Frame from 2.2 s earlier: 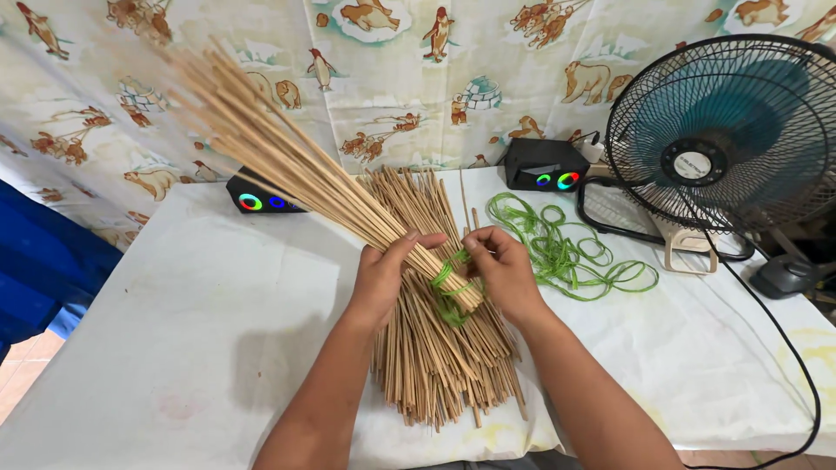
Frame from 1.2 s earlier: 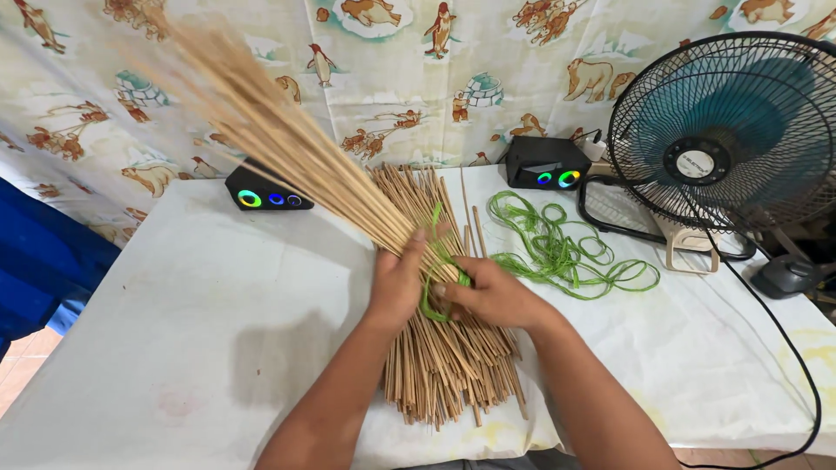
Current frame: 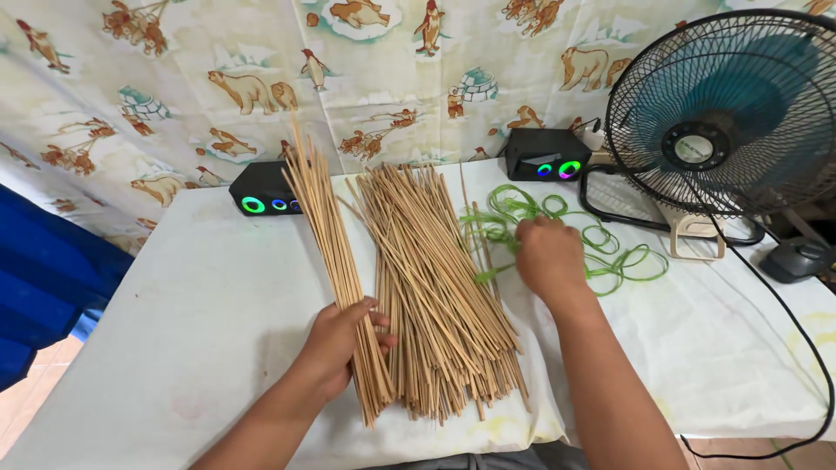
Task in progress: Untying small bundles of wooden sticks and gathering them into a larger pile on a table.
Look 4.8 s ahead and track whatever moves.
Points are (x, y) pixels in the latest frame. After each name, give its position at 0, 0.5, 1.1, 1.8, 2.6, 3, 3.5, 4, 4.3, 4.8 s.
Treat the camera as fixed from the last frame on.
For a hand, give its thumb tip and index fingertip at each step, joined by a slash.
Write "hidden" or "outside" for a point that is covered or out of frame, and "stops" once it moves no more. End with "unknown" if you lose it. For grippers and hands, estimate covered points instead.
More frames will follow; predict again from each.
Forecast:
small bundle of wooden sticks: (337, 261) (343, 276) (358, 282) hidden hidden hidden hidden hidden hidden hidden
green twine strand: (496, 235) (484, 226) (493, 236) (511, 230) (558, 287) (558, 287) (558, 287) (533, 263) (526, 267) (498, 345)
large pile of wooden sticks: (431, 290) (431, 290) (431, 290) (431, 290) (412, 297) (411, 292) (417, 292) (419, 294) (423, 293) (416, 299)
left hand: (369, 299)/(370, 305) (376, 301)/(369, 290) (354, 292)/(345, 291) (359, 272)/(348, 268) (388, 261)/(377, 261) (382, 251)/(368, 252) (398, 253)/(367, 248) (377, 263)/(360, 246) (373, 263)/(358, 256) (378, 269)/(366, 272)
right hand: (535, 251)/(521, 244) (479, 270)/(453, 246) (521, 247)/(512, 241) (530, 257)/(517, 246) (454, 278)/(449, 260) (453, 262)/(460, 254) (464, 271)/(457, 258) (545, 219)/(539, 214) (542, 223)/(566, 205) (438, 277)/(458, 265)

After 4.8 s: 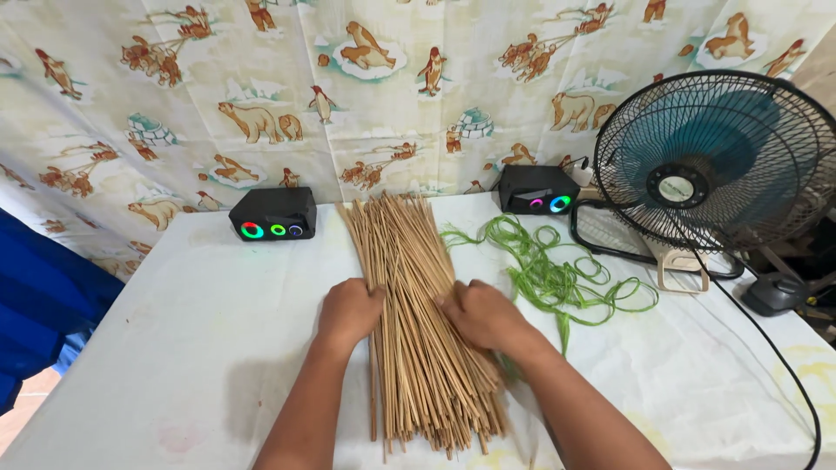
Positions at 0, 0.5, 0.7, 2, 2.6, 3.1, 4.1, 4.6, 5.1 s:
green twine strand: (536, 294) (536, 294) (536, 294) (536, 294) (496, 330) (494, 345) (510, 380) stops
large pile of wooden sticks: (415, 320) (422, 318) (429, 318) (424, 320) (424, 320) (424, 320) (430, 319) (427, 319) (434, 317)
left hand: (379, 289)/(366, 292) (403, 294)/(403, 296) (412, 291)/(406, 291) (470, 326)/(458, 297) (465, 325)/(460, 296) (389, 283)/(373, 270) (415, 301)/(387, 283) (406, 306)/(374, 272) (407, 304)/(374, 265)
right hand: (439, 298)/(457, 287) (437, 320)/(449, 303) (445, 309)/(457, 291) (477, 295)/(468, 278) (519, 243)/(521, 241) (502, 308)/(506, 304) (460, 282)/(464, 269) (421, 324)/(416, 292) (417, 339)/(415, 311)

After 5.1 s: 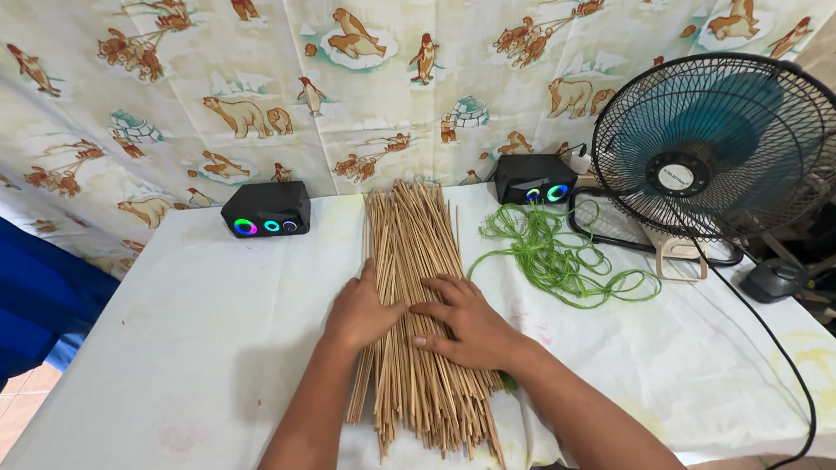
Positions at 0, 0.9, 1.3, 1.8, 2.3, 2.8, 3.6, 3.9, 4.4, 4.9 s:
handful of wooden sticks: (370, 313) (358, 266) (369, 282) (371, 258) (344, 252) (299, 148) (329, 145) (343, 143) (321, 143) (328, 150)
left hand: (402, 304)/(368, 264) (363, 289)/(350, 268) (373, 277)/(367, 276) (371, 275)/(371, 271) (350, 270)/(343, 269) (347, 191)/(336, 182) (367, 243)/(372, 236) (372, 248)/(376, 241) (362, 247)/(365, 238) (365, 249)/(369, 238)
right hand: (412, 339)/(410, 310) (415, 335)/(412, 309) (415, 335)/(412, 309) (415, 332)/(412, 306) (415, 332)/(412, 306) (412, 334)/(408, 306) (453, 307)/(448, 278) (448, 315)/(443, 282) (450, 314)/(440, 286) (460, 303)/(455, 292)

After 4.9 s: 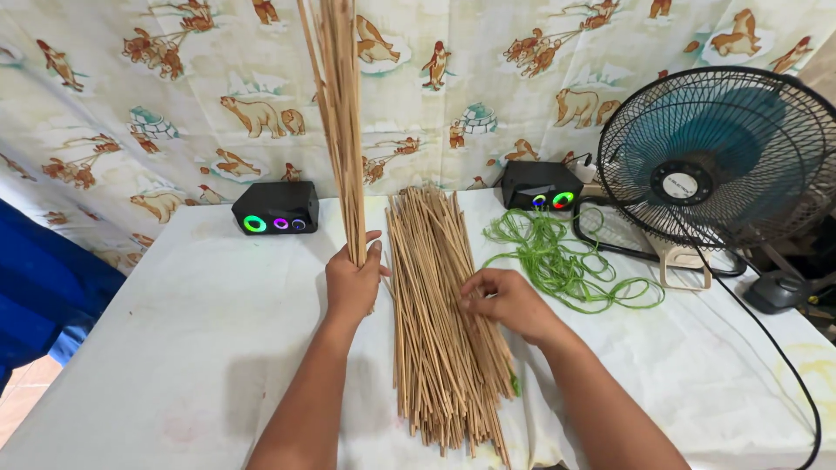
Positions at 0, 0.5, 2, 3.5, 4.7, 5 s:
handful of wooden sticks: (346, 150) (318, 151) (254, 153) (284, 194) (306, 145) (358, 139)
few loose wooden sticks: (479, 313) (504, 298) hidden hidden hidden hidden
left hand: (378, 248)/(381, 237) (382, 248)/(393, 241) (352, 231)/(353, 222) (392, 242)/(399, 236) (362, 244)/(362, 226) (373, 252)/(377, 244)
right hand: (468, 305)/(464, 294) (491, 289)/(484, 283) (456, 283)/(457, 263) (427, 286)/(431, 265) (447, 295)/(450, 276) (453, 305)/(444, 284)

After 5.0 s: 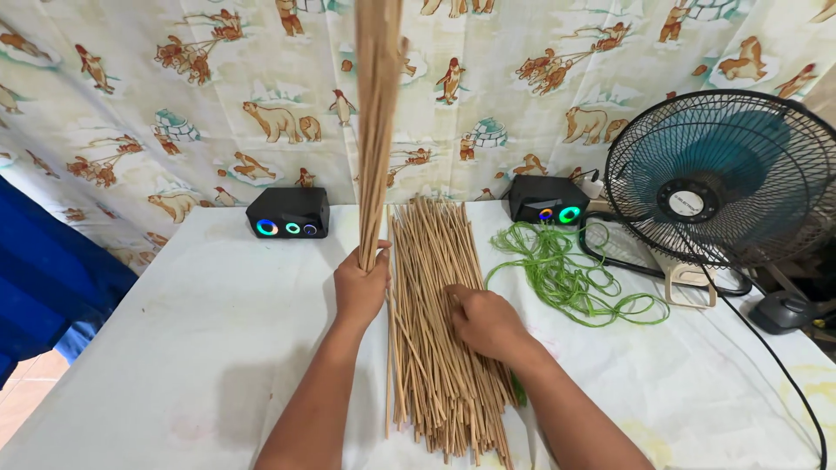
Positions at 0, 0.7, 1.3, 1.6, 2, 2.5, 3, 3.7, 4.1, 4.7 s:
green twine strand: (519, 389) (519, 389) (519, 389) (519, 389) (519, 389) (519, 389) (519, 389) (519, 331) (520, 245) (497, 252)
handful of wooden sticks: (375, 144) (378, 144) (363, 144) (362, 146) (359, 149) (424, 177) (381, 148) (296, 170) (339, 161) (412, 194)
single wooden stick: hidden hidden (434, 209) (439, 204) (461, 195) (458, 184) hidden hidden hidden hidden
left hand: (384, 254)/(388, 247) (384, 255)/(389, 248) (383, 254)/(390, 246) (384, 254)/(390, 246) (387, 249)/(394, 243) (465, 273)/(461, 275) (395, 247)/(398, 244) (386, 248)/(390, 236) (386, 249)/(387, 237) (452, 261)/(454, 284)
right hand: (460, 310)/(452, 288) (461, 302)/(451, 299) (467, 288)/(455, 282) (468, 283)/(461, 256) (474, 274)/(470, 256) (466, 246)/(468, 233) (515, 261)/(497, 248) (507, 284)/(500, 282) (543, 250)/(548, 237) (489, 282)/(473, 244)

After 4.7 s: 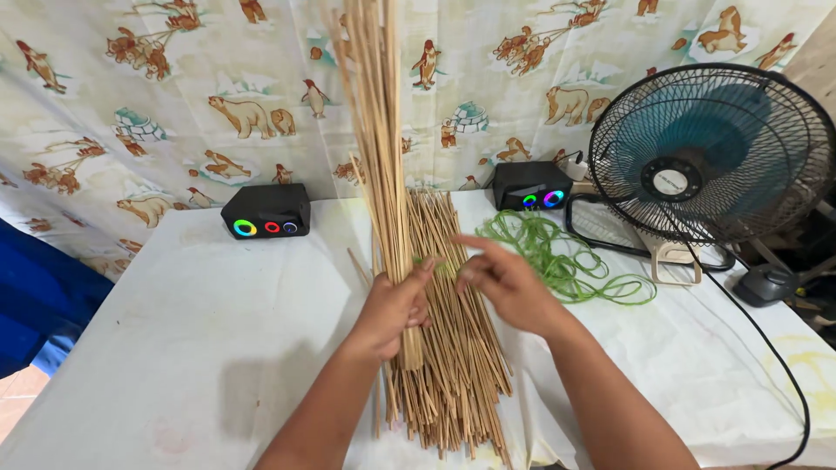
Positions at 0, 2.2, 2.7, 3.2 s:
green twine strand: (457, 261) (482, 309) (409, 457) outside
handful of wooden sticks: (385, 189) (252, 171) (301, 174) (315, 179)
left hand: (430, 258)/(434, 281) (341, 238)/(353, 244) (376, 249)/(386, 256) (385, 248)/(396, 261)

